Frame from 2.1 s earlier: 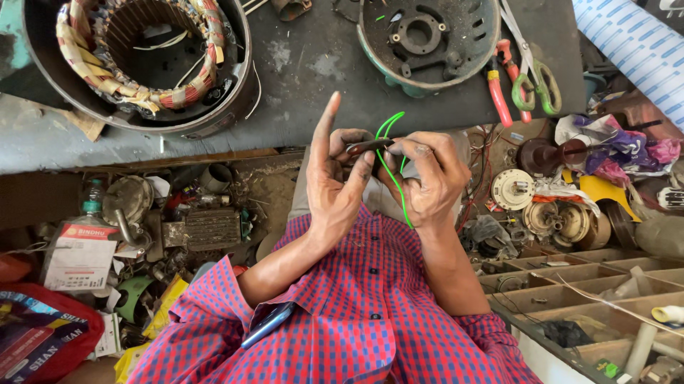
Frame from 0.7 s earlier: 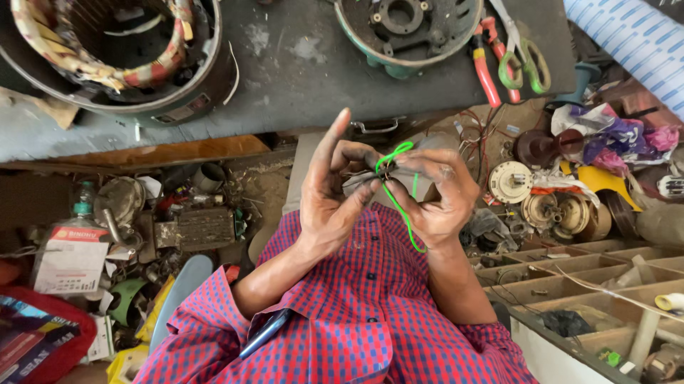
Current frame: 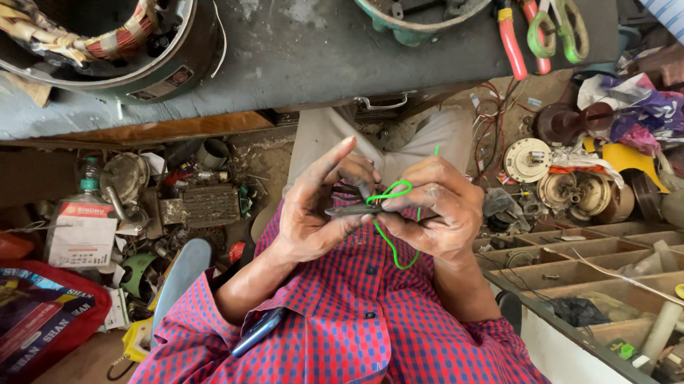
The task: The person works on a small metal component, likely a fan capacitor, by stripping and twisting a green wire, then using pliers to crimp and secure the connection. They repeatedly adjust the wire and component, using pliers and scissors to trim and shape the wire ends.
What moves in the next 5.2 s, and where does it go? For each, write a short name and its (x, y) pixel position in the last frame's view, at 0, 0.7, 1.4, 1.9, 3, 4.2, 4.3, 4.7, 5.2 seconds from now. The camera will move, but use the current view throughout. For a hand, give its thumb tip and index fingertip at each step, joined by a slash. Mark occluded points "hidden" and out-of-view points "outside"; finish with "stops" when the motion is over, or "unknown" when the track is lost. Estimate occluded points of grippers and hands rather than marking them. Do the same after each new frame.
flat black terminal plate: (354, 210) (348, 207) (345, 206) (345, 208) (341, 205) (344, 213) (343, 216) (340, 215) (334, 209)
green wire: (390, 245) (385, 232) (375, 246) (356, 280) (353, 276) (333, 298) (333, 297) (328, 296) (321, 290)
left hand: (372, 222)/(348, 141) (358, 213)/(323, 126) (362, 219)/(338, 134) (354, 228)/(338, 122) (337, 215)/(357, 124) (341, 222)/(365, 146) (341, 229)/(367, 159) (337, 219)/(359, 165) (331, 215)/(359, 157)
right hand: (377, 216)/(393, 198) (372, 206)/(406, 179) (376, 205)/(385, 190) (377, 228)/(389, 217) (364, 222)/(383, 210) (350, 229)/(382, 206) (348, 237)/(382, 210) (351, 224)/(375, 204) (348, 218)/(361, 202)

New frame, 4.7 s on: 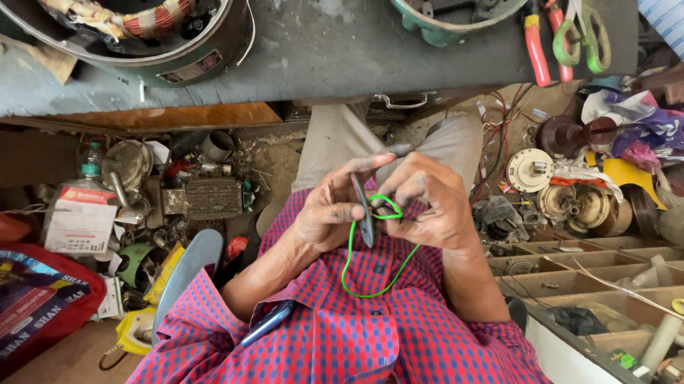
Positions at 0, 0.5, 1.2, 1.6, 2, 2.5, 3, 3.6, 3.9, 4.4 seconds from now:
flat black terminal plate: (362, 210) (358, 204) (358, 198) (364, 198) (371, 198) (372, 193) (371, 191) (375, 193) (375, 191) (371, 167)
green wire: (348, 290) (343, 284) (350, 279) (358, 278) (362, 277) (357, 270) (351, 267) (352, 269) (353, 269) (344, 234)
left hand: (361, 213)/(383, 161) (356, 209)/(384, 153) (355, 205)/(376, 142) (365, 208)/(385, 137) (371, 211)/(396, 142) (371, 197)/(393, 134) (366, 197)/(404, 133) (377, 196)/(410, 133) (377, 196)/(412, 131) (375, 170)/(404, 108)
right hand: (375, 220)/(401, 200) (371, 213)/(389, 198) (371, 203)/(389, 186) (384, 205)/(402, 166) (389, 198)/(386, 151) (398, 200)/(396, 193) (394, 195)/(383, 184) (398, 196)/(388, 181) (387, 193)/(394, 181) (383, 163)/(379, 165)

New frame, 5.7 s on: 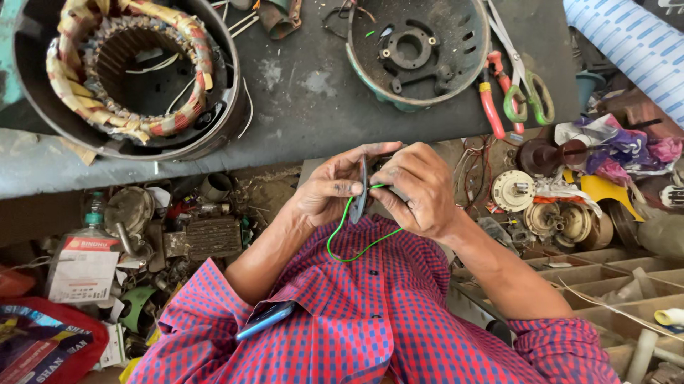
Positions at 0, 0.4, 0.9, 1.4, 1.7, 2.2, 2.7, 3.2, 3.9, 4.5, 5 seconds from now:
flat black terminal plate: (360, 190) (361, 185) (333, 171) (328, 169) (329, 170) (338, 175) (344, 180) (347, 188) (347, 196) (344, 187) (347, 187)
green wire: (332, 255) (334, 252) (315, 244) stops
red-handled pliers: (493, 91) (493, 91) (493, 91) (491, 85) (504, 90) (449, 196) (417, 184) (418, 198) (423, 212) (423, 185) (422, 183)
green-handled scissors: (518, 69) (518, 69) (520, 60) (529, 44) stops
left hand: (361, 189)/(391, 145) (358, 186)/(389, 141) (326, 169)/(357, 116) (320, 167)/(351, 113) (323, 169)/(353, 118) (336, 174)/(366, 125) (343, 184)/(374, 135) (350, 194)/(376, 148) (347, 203)/(378, 157) (340, 190)/(375, 143) (344, 190)/(379, 145)
right hand: (368, 192)/(376, 180) (381, 182)/(379, 169) (508, 113)/(526, 86) (483, 118)/(510, 81) (511, 113)/(522, 99) (466, 215)/(451, 199) (454, 201)/(437, 183) (454, 216)/(438, 198) (450, 233)/(427, 219) (451, 179)/(441, 164) (457, 177)/(448, 168)

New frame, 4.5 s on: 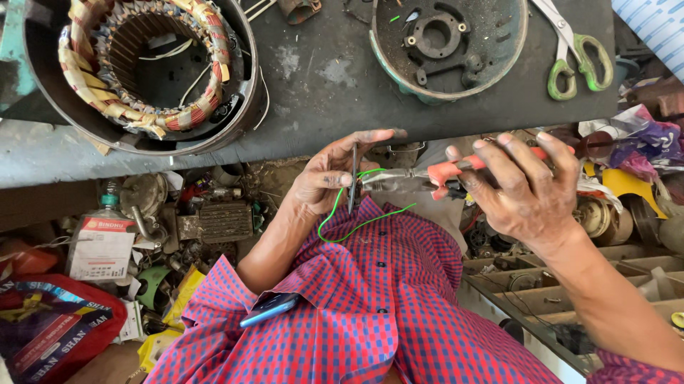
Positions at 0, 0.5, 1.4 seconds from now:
flat black terminal plate: (353, 178) (356, 179) (372, 158)
green wire: (323, 237) (322, 235) (326, 218)
red-handled pliers: (436, 178) (435, 176) (453, 160)
left hand: (349, 182)/(387, 133) (353, 181)/(391, 135) (373, 162)/(416, 109)
right hand: (466, 173)/(456, 157) (473, 170)/(464, 161) (509, 172)/(502, 159)

